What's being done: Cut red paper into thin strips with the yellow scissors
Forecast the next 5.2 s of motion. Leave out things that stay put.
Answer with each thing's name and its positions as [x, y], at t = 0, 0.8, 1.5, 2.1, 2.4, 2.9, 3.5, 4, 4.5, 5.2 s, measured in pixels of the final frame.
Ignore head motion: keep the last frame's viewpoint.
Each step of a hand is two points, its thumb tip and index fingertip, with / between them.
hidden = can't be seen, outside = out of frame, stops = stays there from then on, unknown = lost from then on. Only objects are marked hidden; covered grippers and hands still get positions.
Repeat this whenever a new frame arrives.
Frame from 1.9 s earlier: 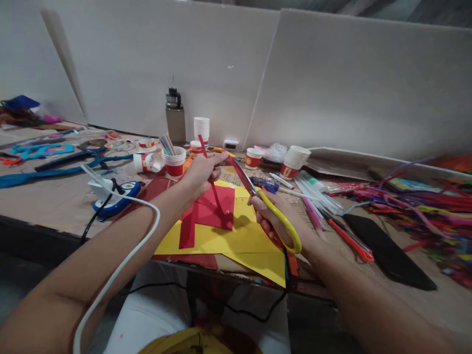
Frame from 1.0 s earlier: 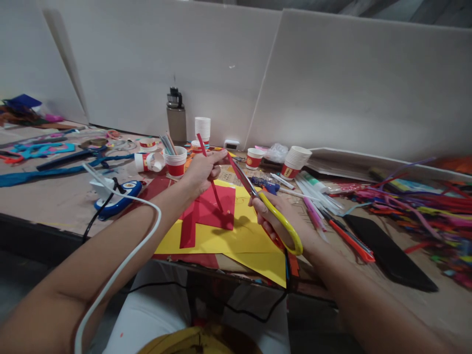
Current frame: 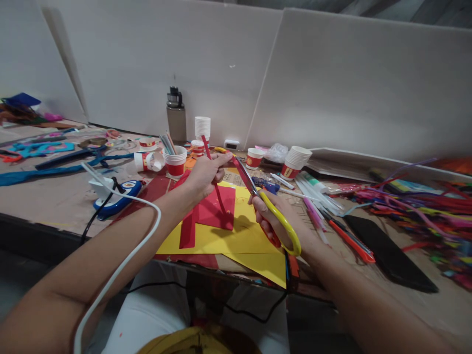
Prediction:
thin red paper strip: [215, 177] [215, 177] [214, 177] [215, 177] [215, 177] [213, 177] [213, 175] [212, 174] [208, 168] [214, 175]
thin red paper strip: [240, 171] [240, 171] [240, 170] [241, 170] [241, 170] [238, 167] [237, 164] [234, 161] [231, 158] [238, 162]

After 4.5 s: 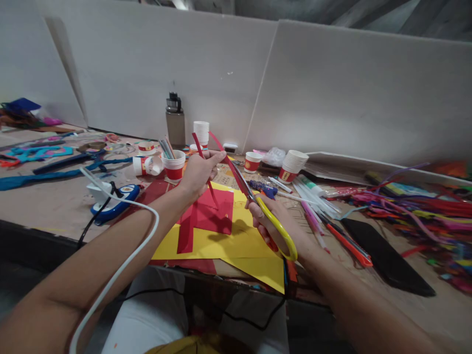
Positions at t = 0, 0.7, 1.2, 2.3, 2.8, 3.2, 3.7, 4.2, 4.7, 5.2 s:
thin red paper strip: [206, 172] [212, 179] stops
thin red paper strip: [229, 162] [236, 166] [235, 164] [236, 167] [236, 168] [236, 168] [231, 164] stops

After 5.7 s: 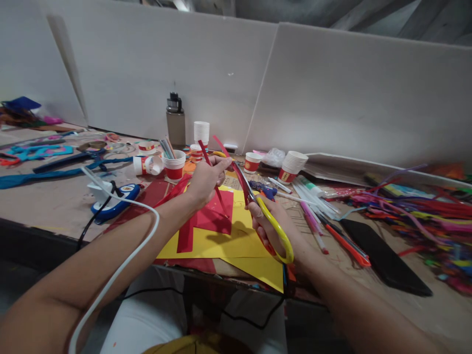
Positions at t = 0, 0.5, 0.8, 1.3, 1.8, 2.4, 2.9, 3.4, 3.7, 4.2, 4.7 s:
yellow-handled scissors: [257, 205] [281, 182] [266, 173] [256, 193] [249, 211] [264, 167] [256, 183] [262, 181] [268, 179] [259, 183] [262, 183]
thin red paper strip: [215, 181] [217, 180] [218, 176] [218, 174] [222, 182] [221, 176] [215, 170] [214, 175] [215, 203] [225, 197] [224, 187]
thin red paper strip: [233, 164] [241, 167] [240, 164] [235, 171] [241, 167] [241, 160] [236, 166] [235, 177] [247, 199] [243, 196] [241, 189]
left hand: [236, 157]/[227, 166] [240, 159]/[234, 166] [243, 163]/[235, 169] [237, 163]/[227, 166] [245, 169]/[234, 171] [243, 162]/[236, 168] [236, 155]/[230, 160] [232, 154]/[227, 165] [244, 171]/[241, 189] [243, 181]/[240, 183] [246, 180]/[239, 180]
right hand: [246, 208]/[252, 214] [261, 185]/[268, 179] [247, 178]/[253, 171] [243, 191]/[244, 194] [245, 211]/[244, 206] [250, 174]/[258, 164] [241, 190]/[248, 179] [245, 189]/[252, 179] [250, 185]/[258, 176] [241, 193]/[249, 177] [249, 184]/[253, 178]

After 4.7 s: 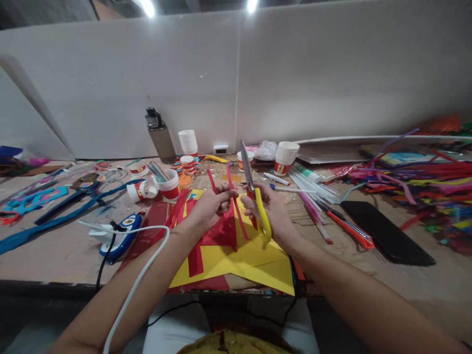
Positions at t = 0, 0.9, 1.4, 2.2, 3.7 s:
yellow-handled scissors: [254, 196] [254, 219] stops
thin red paper strip: [219, 205] [210, 193] [212, 192] [216, 197] [169, 205]
thin red paper strip: [236, 203] [230, 192] [222, 224] [227, 211] [172, 201]
left hand: [239, 193]/[233, 192] [233, 183]/[226, 186] [224, 174]/[228, 178] [214, 167]/[228, 175] [262, 253]/[257, 248]
right hand: [242, 199]/[246, 188] [233, 195]/[244, 211] [225, 212]/[231, 224] [225, 216]/[235, 226] [172, 202]/[177, 210]

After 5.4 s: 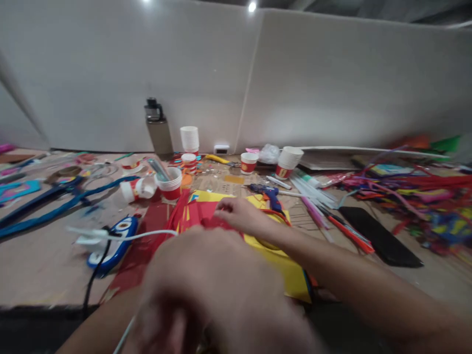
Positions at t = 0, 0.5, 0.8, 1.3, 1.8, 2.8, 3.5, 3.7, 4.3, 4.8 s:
yellow-handled scissors: [259, 224] [259, 224] [259, 224] [259, 224] [259, 224] [259, 224] [248, 213] [250, 210] [270, 198] [268, 204]
wide folded red paper strip: [200, 257] [200, 257] [215, 240] [243, 208] [231, 203] [230, 185] [217, 174] [214, 172] [215, 167] [204, 159]
right hand: [215, 213]/[217, 217] [188, 241]/[195, 212] unknown

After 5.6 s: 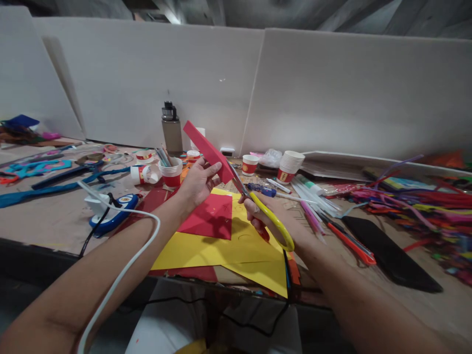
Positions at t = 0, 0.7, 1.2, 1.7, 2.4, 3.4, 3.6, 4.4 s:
wide folded red paper strip: [209, 151] [212, 155] [212, 155] [212, 154] [212, 156] [212, 158] stops

